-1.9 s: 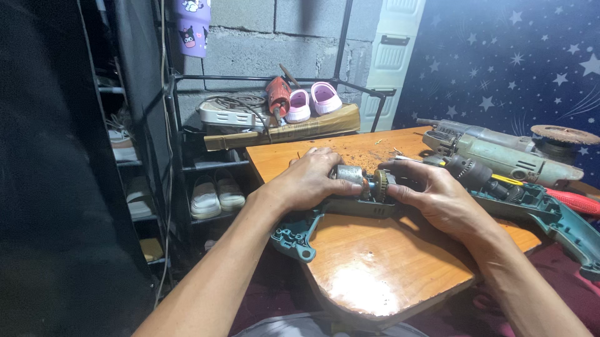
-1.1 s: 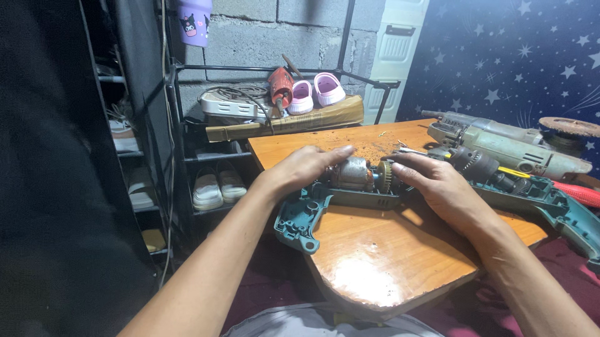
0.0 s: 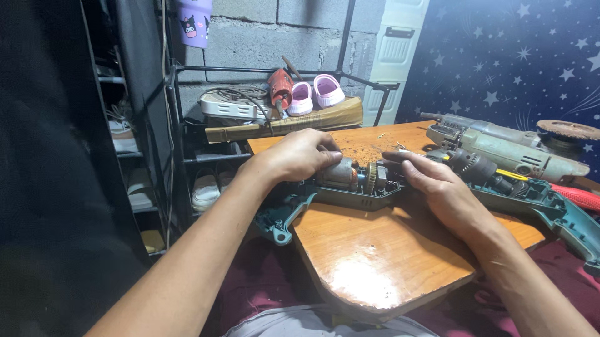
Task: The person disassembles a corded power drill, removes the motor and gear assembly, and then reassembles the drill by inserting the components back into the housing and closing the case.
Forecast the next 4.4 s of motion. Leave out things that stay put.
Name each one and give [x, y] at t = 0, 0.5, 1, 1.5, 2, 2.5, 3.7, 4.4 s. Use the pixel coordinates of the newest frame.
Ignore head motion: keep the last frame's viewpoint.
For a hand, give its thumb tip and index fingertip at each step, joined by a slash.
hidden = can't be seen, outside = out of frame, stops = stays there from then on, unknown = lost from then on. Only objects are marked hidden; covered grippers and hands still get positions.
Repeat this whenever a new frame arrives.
left hand: [338, 158]/[334, 154] [345, 163]/[340, 159] [345, 162]/[337, 160] [349, 165]/[341, 153] [350, 167]/[347, 159] [346, 167]/[341, 153] [307, 151]/[316, 145] [301, 167]/[306, 164]
right hand: [404, 162]/[385, 155] [385, 175]/[382, 161] [394, 167]/[389, 155] [392, 173]/[386, 161] [386, 171]/[378, 160] [381, 177]/[379, 163] [400, 177]/[403, 176] [400, 176]/[402, 174]

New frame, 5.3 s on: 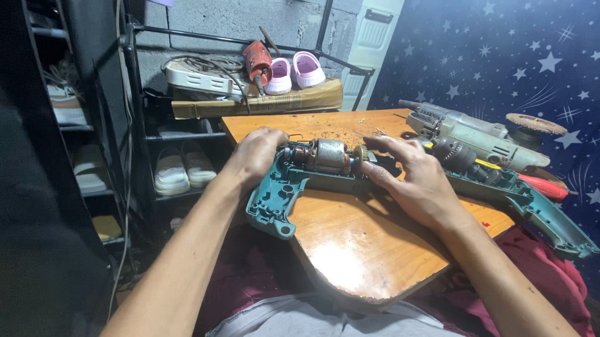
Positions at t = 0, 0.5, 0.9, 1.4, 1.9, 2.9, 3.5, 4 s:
left hand: [281, 136]/[283, 145] [280, 138]/[285, 138] [311, 114]/[318, 114] [372, 120]/[363, 115] [367, 123]/[363, 122] [353, 116]/[351, 116] [333, 111]/[339, 111] [377, 129]/[384, 112]
right hand: [364, 168]/[368, 140] [457, 101]/[453, 82] [433, 126]/[409, 119] [414, 128]/[405, 126] [404, 136]/[390, 132] [419, 129]/[411, 120] [428, 133]/[421, 119] [429, 134]/[445, 115]

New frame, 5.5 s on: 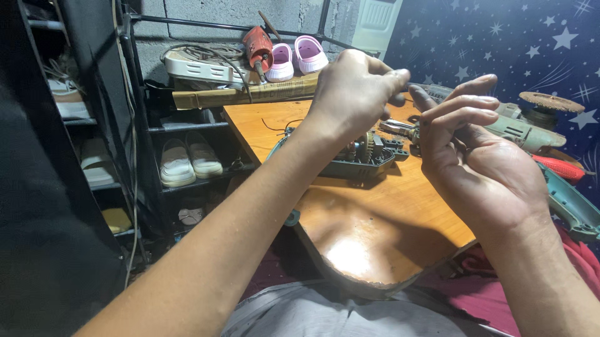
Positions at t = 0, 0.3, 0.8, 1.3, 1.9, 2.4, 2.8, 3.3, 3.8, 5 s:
teal drill housing half: [334, 169] [334, 169] [334, 169] [334, 169] [334, 169] [334, 169] [326, 170] [324, 169] stops
drill motor armature with fan: [352, 149] [352, 149] [352, 149] [352, 149] [352, 149] [352, 149] [346, 140] stops
left hand: [404, 74]/[396, 85] [417, 93]/[393, 81] [380, 84]/[368, 86] [343, 100]/[357, 97] [337, 110]/[356, 109] [329, 104]/[328, 102] [331, 162]/[319, 123] [325, 158]/[316, 126] [325, 158]/[316, 127] [299, 138]/[307, 102]
right hand: [458, 96]/[490, 79] [458, 94]/[489, 79] [469, 95]/[451, 102] [415, 130]/[404, 117] [405, 131]/[400, 128] [402, 122]/[387, 114] [398, 126]/[386, 120] [402, 128]/[390, 123] [405, 127]/[391, 129] [377, 152]/[377, 133]

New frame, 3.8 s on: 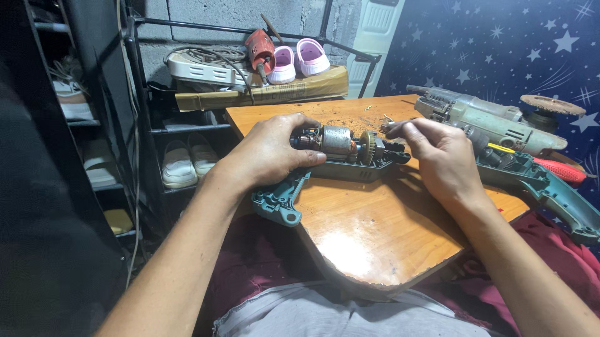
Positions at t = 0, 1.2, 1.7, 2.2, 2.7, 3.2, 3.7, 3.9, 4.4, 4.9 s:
left hand: [323, 160]/[314, 129] [298, 140]/[306, 104] [268, 141]/[281, 138] [283, 141]/[287, 135] [291, 132]/[287, 130] stops
right hand: [402, 129]/[389, 130] [375, 153]/[375, 135] [371, 164]/[372, 133] [376, 153]/[374, 131] [373, 156]/[369, 130] [371, 160]/[370, 130] [381, 152]/[380, 152] [388, 144]/[380, 135] [403, 130]/[386, 131] [404, 131]/[387, 125]

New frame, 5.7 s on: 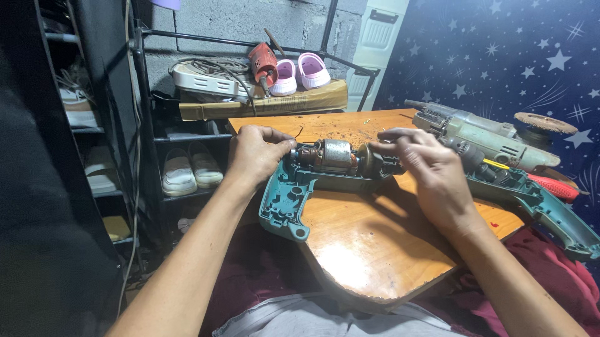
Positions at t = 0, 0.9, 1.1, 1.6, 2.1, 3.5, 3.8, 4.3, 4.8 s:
right hand: [407, 141]/[381, 150] [407, 140]/[387, 140] [408, 139]/[381, 150] [413, 137]/[388, 145] [405, 143]/[382, 145] [427, 132]/[391, 128] [433, 130]/[395, 128] [445, 125]/[401, 124] [445, 124]/[400, 125]

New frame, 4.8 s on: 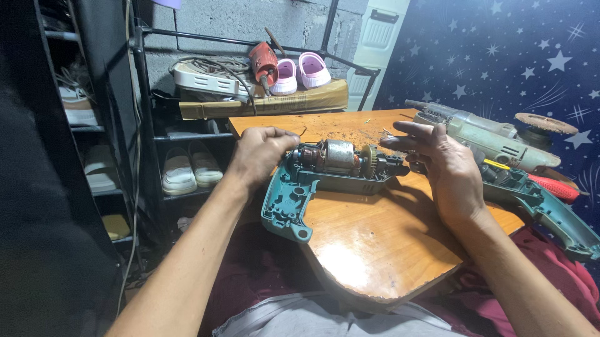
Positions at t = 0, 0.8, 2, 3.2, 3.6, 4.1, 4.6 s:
teal drill housing half: [320, 183] [316, 184] [316, 185] [306, 175] [303, 173] [293, 166] [295, 164]
drill motor armature with fan: [339, 156] [337, 158] [337, 160] [323, 151] [322, 151] [315, 145] [316, 143]
drill chuck with spindle gear: hidden hidden [456, 153] [422, 148] [419, 154] [413, 161] [410, 163]
left hand: [294, 143]/[293, 145] [294, 139]/[289, 153] [310, 171]/[304, 135] [295, 159]/[293, 131] [291, 158]/[290, 128] [287, 150]/[286, 122] [282, 129]/[272, 109]
right hand: [444, 125]/[399, 126] [441, 125]/[395, 131] [447, 162]/[461, 140] [437, 131]/[423, 140] [433, 136]/[417, 145] [420, 144]/[413, 152] [420, 145]/[409, 152]

